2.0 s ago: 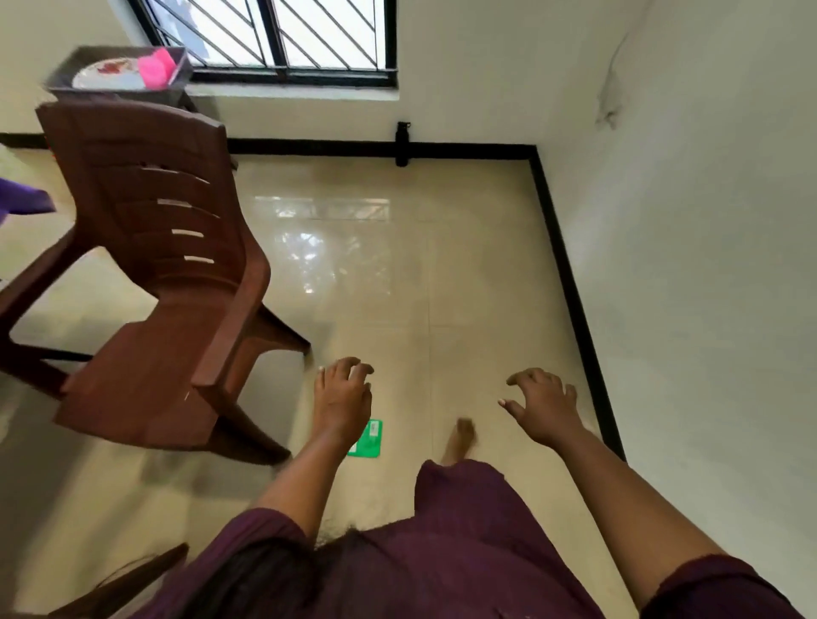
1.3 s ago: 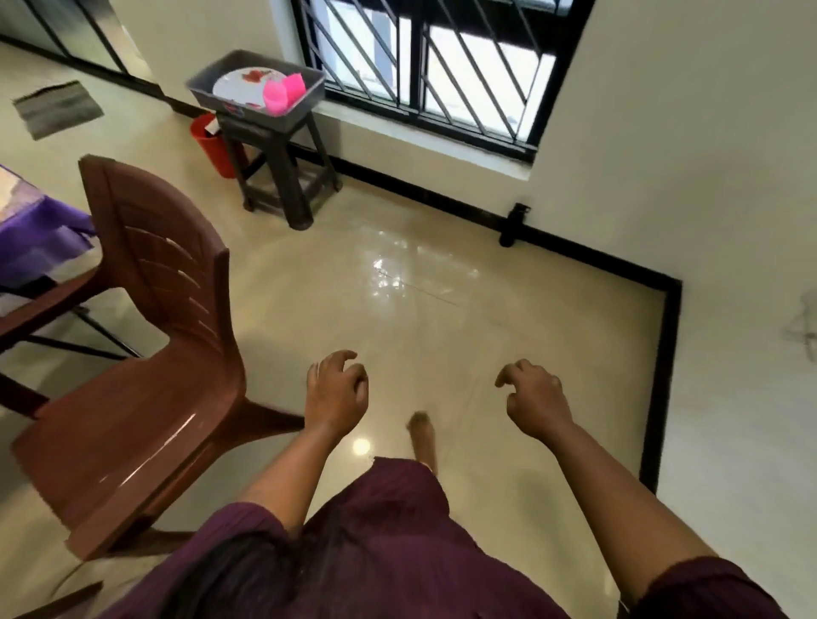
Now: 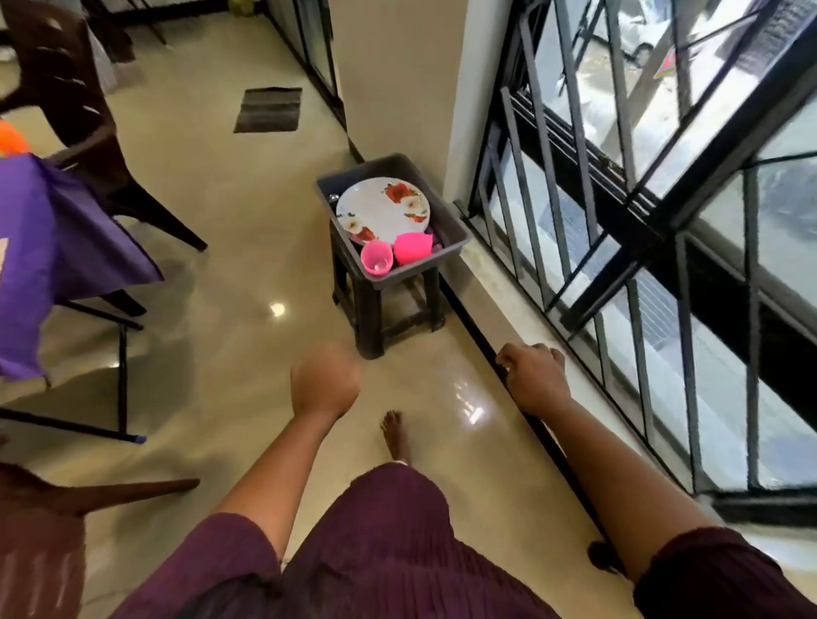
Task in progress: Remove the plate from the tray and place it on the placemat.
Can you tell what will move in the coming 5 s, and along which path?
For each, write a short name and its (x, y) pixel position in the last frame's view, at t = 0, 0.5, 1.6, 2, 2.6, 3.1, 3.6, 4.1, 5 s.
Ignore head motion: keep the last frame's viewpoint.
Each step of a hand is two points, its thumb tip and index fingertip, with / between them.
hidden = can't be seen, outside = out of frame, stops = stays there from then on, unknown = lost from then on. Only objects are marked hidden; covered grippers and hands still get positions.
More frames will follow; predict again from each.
white plate with rose pattern: (383, 211) (383, 211) (383, 208) (383, 208) (384, 206) (383, 205) (385, 201) (383, 185) (275, 215)
left hand: (347, 360)/(346, 370) (363, 224)/(361, 239) (375, 224)/(365, 236) (369, 231)/(363, 233) (370, 223)/(351, 220) (363, 215)/(350, 227) (366, 225)/(353, 225) (360, 199)/(343, 197) (261, 255)/(248, 259)
right hand: (511, 356)/(496, 351) (453, 228)/(446, 230) (417, 218)/(428, 224) (414, 213)/(426, 212) (419, 211)/(429, 210) (419, 210)/(429, 211) (424, 205)/(431, 200) (416, 190)/(424, 189) (305, 189)/(304, 185)

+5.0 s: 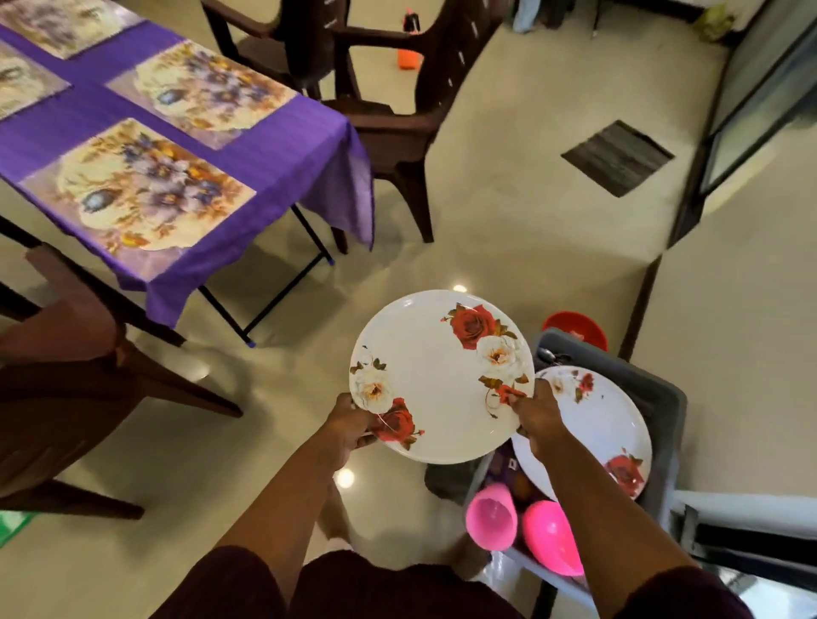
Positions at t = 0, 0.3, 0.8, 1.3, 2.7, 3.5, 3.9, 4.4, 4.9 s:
white plate with rose pattern: (442, 375) (326, 329) (199, 276) (180, 211) (139, 189) (134, 182) (122, 132) (186, 96) (202, 74)
left hand: (375, 419)/(367, 399) (261, 353)/(257, 348) (113, 303)/(117, 295) (129, 255)/(119, 251) (87, 228)/(70, 231) (84, 229)/(66, 228) (47, 167)/(37, 159) (129, 126)/(129, 120) (159, 110)/(152, 102)
right hand: (496, 390)/(504, 379) (386, 341)/(395, 332) (265, 268)/(276, 257) (235, 195)/(237, 184) (206, 174)/(209, 154) (195, 158)/(198, 142) (194, 123)/(199, 108) (231, 88)/(246, 83) (238, 96)/(257, 73)

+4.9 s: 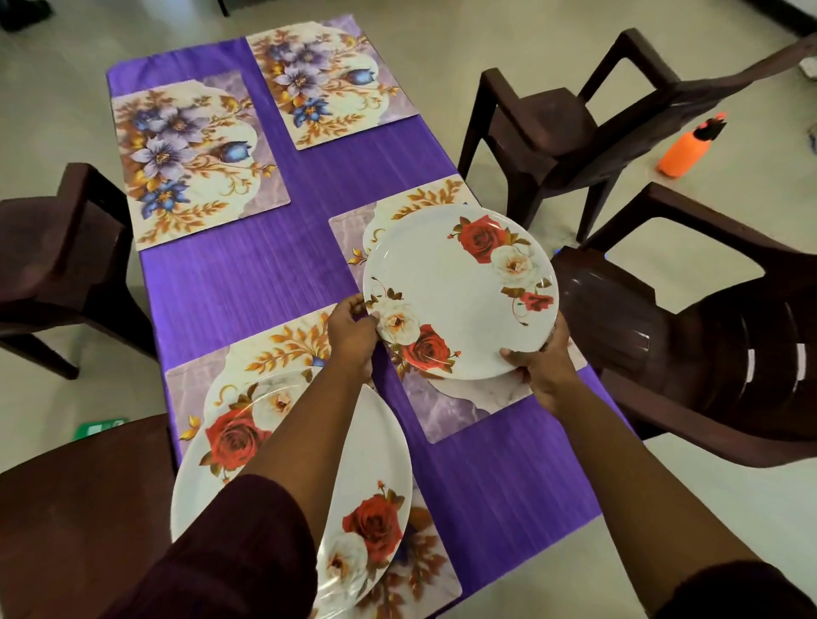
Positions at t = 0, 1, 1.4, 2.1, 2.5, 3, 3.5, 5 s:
left hand: (376, 319)/(373, 301) (382, 326)/(363, 300) (382, 322)/(361, 296) (390, 317)/(351, 285) (303, 393)/(299, 370) (183, 546)/(154, 528) (176, 573)/(183, 542) (436, 424)/(446, 370)
right hand: (498, 355)/(538, 310) (486, 351)/(525, 316) (485, 348)/(535, 317) (475, 359)/(538, 320) (458, 411)/(477, 400) (401, 476)/(409, 468) (405, 487)/(403, 474) (474, 408)/(487, 357)

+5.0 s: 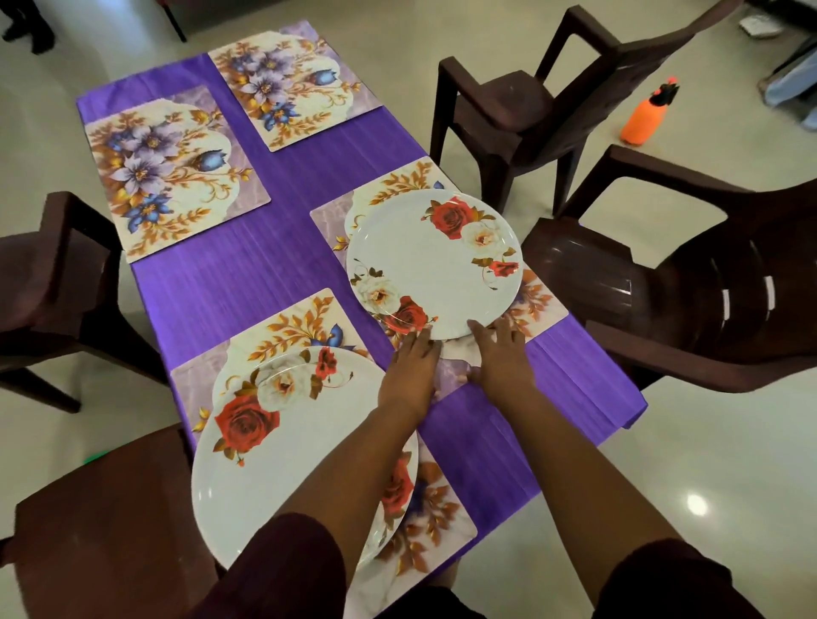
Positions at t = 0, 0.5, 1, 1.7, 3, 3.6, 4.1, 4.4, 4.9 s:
left hand: (435, 386)/(437, 335) (435, 385)/(433, 335) (457, 394)/(442, 352) (532, 515)/(539, 460) outside outside outside outside outside
right hand: (468, 367)/(474, 318) (467, 368)/(476, 321) (482, 392)/(498, 340) (613, 584)/(645, 522) outside outside outside outside outside

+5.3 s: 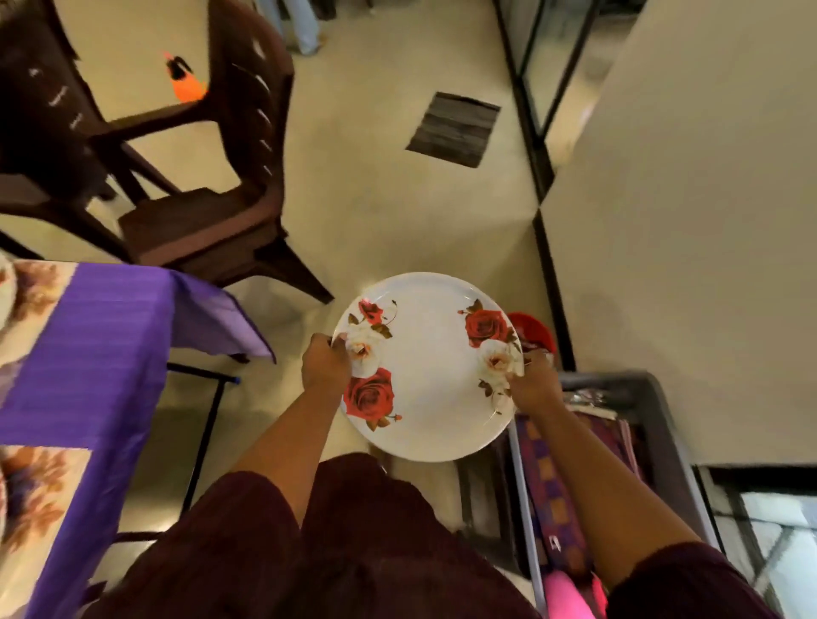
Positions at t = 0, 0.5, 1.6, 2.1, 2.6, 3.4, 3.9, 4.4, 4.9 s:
white plate with rose pattern: (428, 365) (372, 251) (400, 71) (348, 14) outside outside outside outside outside
left hand: (336, 330)/(334, 343) (293, 239)/(293, 252) (340, 74)/(339, 88) (296, 29)/(298, 42) (221, 11)/(226, 26) (113, 6)/(122, 19) outside outside outside
right hand: (508, 369)/(519, 357) (442, 247)/(454, 240) (451, 67)/(455, 63) (387, 3)/(388, 0) outside outside outside outside outside

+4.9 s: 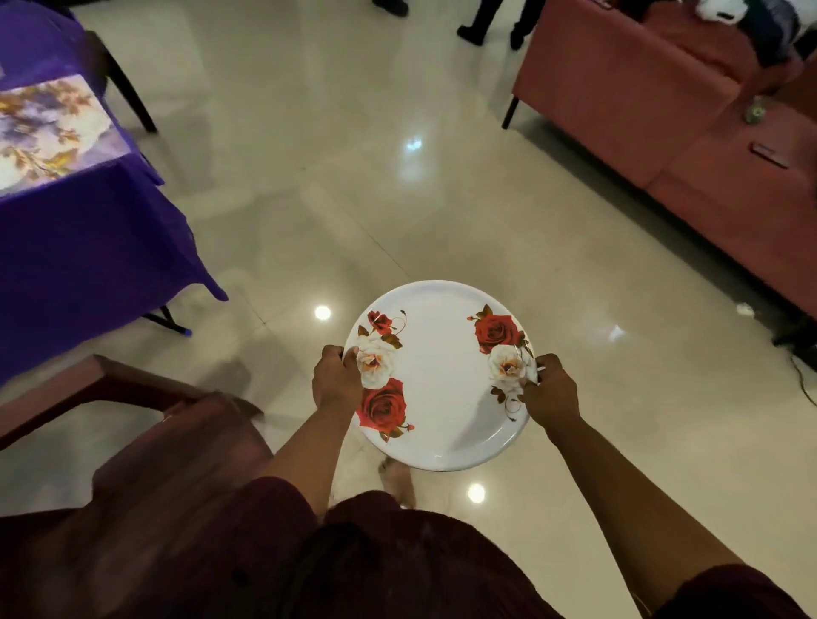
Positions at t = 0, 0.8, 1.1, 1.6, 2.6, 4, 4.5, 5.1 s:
white plate with rose pattern: (440, 374) (244, 173) (155, 183) (40, 181) (25, 187) (4, 168) stops
white plate with rose pattern: hidden (234, 164) (130, 154) outside outside outside outside outside
left hand: (348, 347)/(344, 357) (137, 158)/(136, 178) (20, 166)/(38, 192) outside outside outside outside outside
right hand: (525, 383)/(533, 372) (299, 121)/(294, 113) (173, 99)/(163, 94) (36, 88)/(23, 83) (23, 99)/(13, 96) outside outside outside

